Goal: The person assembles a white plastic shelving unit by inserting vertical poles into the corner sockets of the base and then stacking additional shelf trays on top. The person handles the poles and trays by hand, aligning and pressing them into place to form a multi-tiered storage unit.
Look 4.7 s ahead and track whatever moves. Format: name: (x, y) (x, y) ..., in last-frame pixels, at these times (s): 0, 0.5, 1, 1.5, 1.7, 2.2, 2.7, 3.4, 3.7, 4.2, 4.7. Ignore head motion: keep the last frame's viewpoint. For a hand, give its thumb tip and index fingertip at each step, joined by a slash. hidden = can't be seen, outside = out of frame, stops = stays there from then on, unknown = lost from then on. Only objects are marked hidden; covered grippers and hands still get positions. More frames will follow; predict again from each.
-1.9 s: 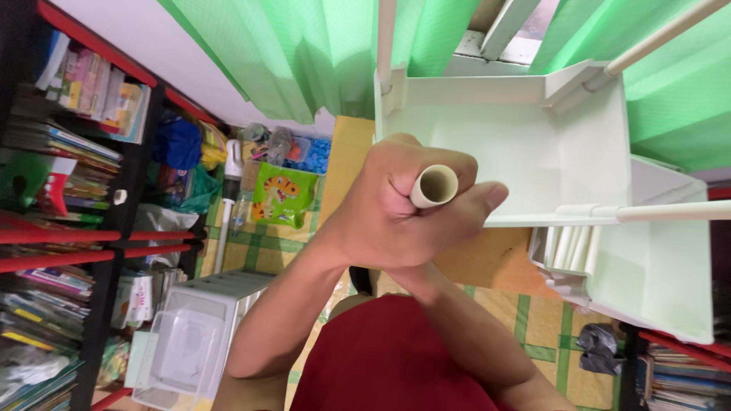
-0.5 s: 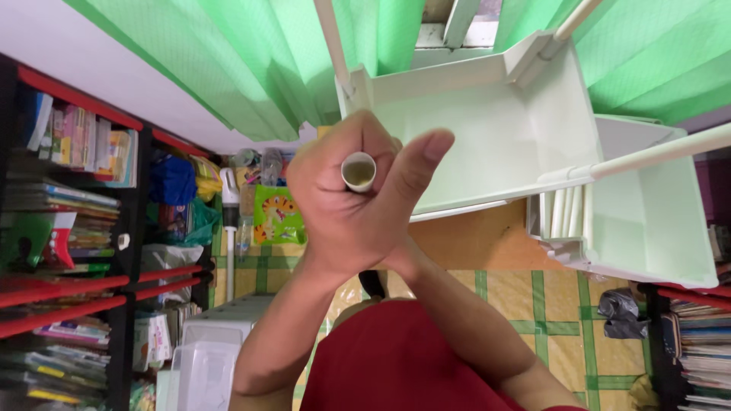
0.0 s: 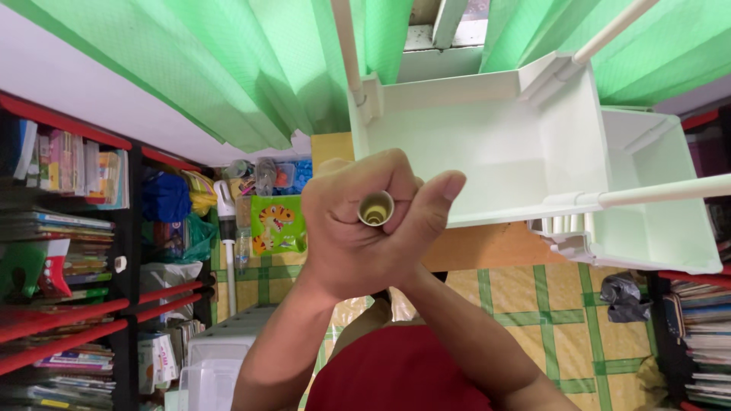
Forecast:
cream plastic pole: (376, 209) (364, 170) (365, 179) (329, 163) (305, 179) (256, 185) (284, 209) (321, 219) stops
white shelving unit with poles: (480, 154) (483, 161) (491, 165) (476, 165) (469, 153) (455, 156) (461, 151) (471, 156) stops
white plastic shelf tray: hidden hidden hidden hidden hidden hidden hidden hidden (578, 181) (593, 193) (640, 203)
white plastic shelf tray with hooks: (640, 194) (640, 194) (640, 194) (640, 194) (640, 194) (640, 194) (640, 194) (644, 202) outside outside outside
black caster wheel with white stem: hidden hidden hidden hidden hidden hidden hidden hidden (603, 233) (595, 242) (628, 259)
black caster wheel with white stem: hidden hidden hidden hidden hidden hidden hidden hidden (587, 202) (598, 209) (667, 222)
black caster wheel with white stem: hidden hidden hidden hidden hidden hidden hidden hidden (583, 168) (591, 174) (646, 174)
black caster wheel with white stem: hidden hidden hidden hidden hidden hidden hidden hidden (601, 151) (612, 161) (683, 158)
left hand: (452, 181)/(391, 225) (431, 153)/(381, 205) (438, 174)/(384, 217) (392, 167)/(362, 200) (384, 187)/(364, 209) (355, 179)/(346, 202) (350, 206)/(310, 203) (516, 242)/(503, 251) (553, 236)/(539, 247) (539, 251)/(543, 254) (560, 275)/(540, 254)
right hand: (346, 227)/(352, 209) (337, 197)/(353, 174) (339, 201)/(356, 184) (348, 222)/(358, 197) (410, 250)/(416, 234) (636, 254)/(637, 248) (666, 229)/(666, 224) (725, 272)/(724, 269) outside outside outside

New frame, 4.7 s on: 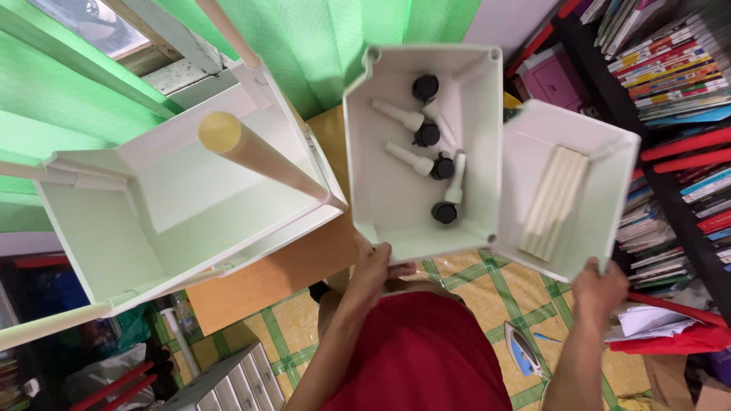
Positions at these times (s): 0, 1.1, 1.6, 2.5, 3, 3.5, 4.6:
white plastic shelf tray: (425, 151) (435, 136) (441, 126) (420, 110) (438, 122) (439, 124) (612, 23)
white plastic shelf tray with hooks: (562, 192) (440, 183) (441, 185) (414, 161) stops
black caster wheel with white stem: (449, 200) hidden (456, 182) (448, 167) (444, 158) hidden hidden
black caster wheel with white stem: (428, 166) hidden (413, 207) (413, 207) (413, 207) hidden hidden
black caster wheel with white stem: (413, 126) hidden hidden (383, 160) hidden hidden hidden
left hand: (387, 245)/(373, 231) (380, 216)/(362, 208) (379, 212)/(345, 198) (386, 216)/(368, 205) (384, 212)/(364, 201) (385, 212)/(367, 201) (473, 219)/(452, 193)
right hand: (593, 257)/(597, 256) (477, 208)/(479, 208) (473, 212)/(475, 210) (383, 173)/(384, 146) (437, 181)/(438, 171) (416, 181)/(410, 167) (535, 166)/(565, 140)

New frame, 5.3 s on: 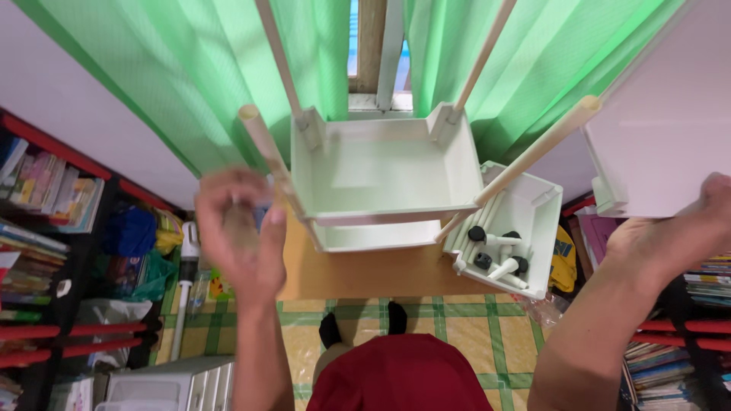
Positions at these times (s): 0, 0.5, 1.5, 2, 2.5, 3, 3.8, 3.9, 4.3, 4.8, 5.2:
cream plastic pole: (270, 154) (255, 147) (420, 255) (503, 142) (463, 121) stops
white shelving unit with poles: (383, 177) (374, 182) (351, 180) (360, 155) (353, 153) (353, 153) (353, 153) (353, 153) (353, 153) (353, 153) (390, 204)
white plastic shelf tray: (668, 126) (622, 164) (592, 171) (635, 149) (638, 105) (596, 25) (386, 37) (379, 38) (377, 24) (349, 33) (355, 37)
left hand: (280, 208)/(249, 192) (300, 170)/(287, 150) (418, 253)/(403, 256) (492, 168)/(469, 175) (477, 261)/(462, 239) (354, 200)/(309, 156) (378, 153)/(352, 122) (374, 148)/(350, 117) (365, 136)/(329, 97) (357, 148)/(322, 109) (343, 161)/(314, 111)
right hand: (709, 182)/(717, 157) (585, 243)/(609, 224) (558, 265)/(584, 251) (601, 252)/(635, 237) (671, 185)/(697, 164) (639, 81)/(706, 38) (436, 93)/(485, 49) (431, 90)/(457, 62) (383, 100)/(446, 81) (363, 125)/(431, 99) (373, 123)/(428, 92)

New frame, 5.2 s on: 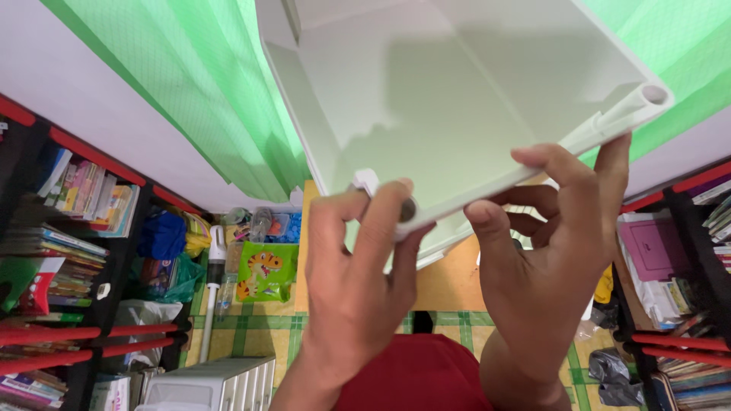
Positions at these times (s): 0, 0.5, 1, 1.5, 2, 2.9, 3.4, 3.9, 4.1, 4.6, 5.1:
cream plastic pole: (546, 172) (546, 172) (546, 172) (546, 172) (546, 172) (546, 172) (546, 172) (534, 124) (536, 117) (509, 189) (514, 155)
white shelving unit with poles: (443, 237) (431, 236) (414, 217) (414, 215) (417, 216) (435, 207) (425, 208) (405, 217) (390, 214) (386, 206) (400, 201)
white plastic shelf tray: (445, 97) (443, 87) (438, 42) (443, 43) (449, 51) (443, 46) (427, 49) (399, 53) (413, 39) (428, 61) (435, 42)
left hand: (418, 220)/(401, 181) (397, 205)/(362, 171) (370, 156)/(330, 128) (362, 148)/(316, 127) (363, 145)/(317, 123) (399, 168)/(384, 149) (290, 146)/(279, 132) (240, 27)/(217, 17) (225, 13)/outside (218, 54)/(245, 50) (302, 120)/(252, 84)
right hand: (466, 193)/(522, 154) (592, 153)/(657, 125) (553, 118)/(618, 50) (544, 123)/(588, 59) (548, 99)/(598, 66) (611, 50)/(609, 29) (616, 58)/(628, 21) (533, 139)/(509, 139) (540, 127)/(513, 136) (494, 93)/(489, 105) (517, 15)/(508, 14)

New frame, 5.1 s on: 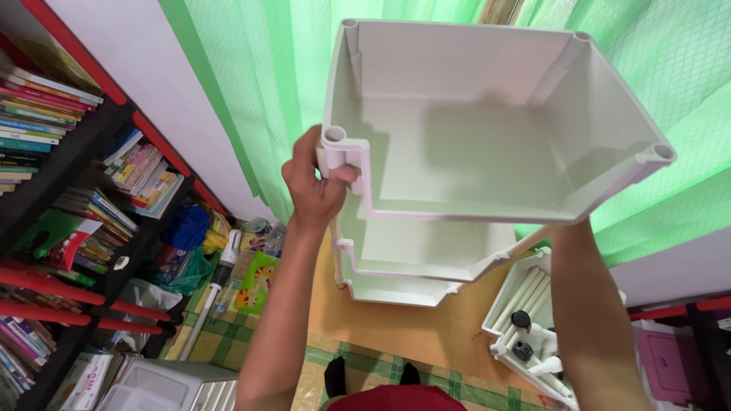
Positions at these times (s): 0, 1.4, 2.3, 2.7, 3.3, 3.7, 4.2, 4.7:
cream plastic pole: (530, 241) (498, 225) hidden hidden hidden hidden hidden hidden
white shelving unit with poles: (417, 253) (364, 241) (405, 242) (428, 238) (440, 241) (458, 232) (454, 234) (449, 244)
white plastic shelf tray: (480, 131) (463, 124) (472, 132) (466, 134) (470, 131) (464, 126) (466, 127) (443, 135)
left hand: (357, 167)/(325, 129) (352, 144)/(340, 116) (350, 165)/(339, 137) (342, 167)/(334, 152) (334, 165)/(328, 153) (330, 164)/(316, 152) (335, 176)/(323, 165) (367, 235)/(354, 213)
right hand: (556, 124)/(548, 121) (386, 204)/(400, 195) (518, 219)/(542, 207) (641, 185)/(636, 182) (658, 193)/(642, 176) (646, 179)/(639, 186) (644, 162)/(646, 180) (627, 113)/(621, 125)

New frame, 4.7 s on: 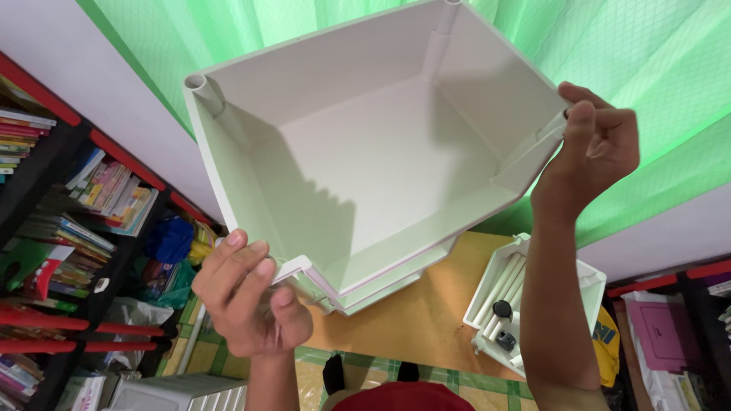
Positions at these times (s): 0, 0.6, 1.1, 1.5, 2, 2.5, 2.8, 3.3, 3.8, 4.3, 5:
white shelving unit with poles: (388, 280) (385, 277) (371, 279) (322, 277) (288, 286) (278, 292) (280, 290) (276, 293) (273, 290) (299, 266) (330, 227)
white plastic shelf tray: (371, 154) (387, 141) (369, 135) (377, 137) (366, 151) (355, 157) (342, 159) (323, 165) (324, 154) (337, 128) (365, 105)
left hand: (282, 288)/(266, 263) (290, 249)/(287, 237) (189, 163)/(165, 136) (216, 137)/(203, 104) (242, 175)/(218, 157) (245, 187)/(224, 160) (265, 198)/(224, 158) (234, 197)/(199, 142) (190, 178)/(218, 157) (242, 197)/(247, 183) (249, 216)/(269, 201)
right hand: (581, 106)/(577, 119) (575, 112)/(583, 110) (482, 184)/(505, 159) (501, 150)/(513, 114) (526, 183)/(516, 164) (411, 277)/(453, 262) (403, 269)/(442, 256) (396, 248)/(426, 249) (420, 270)/(428, 253) (455, 227)/(459, 208) (483, 200)/(493, 209)

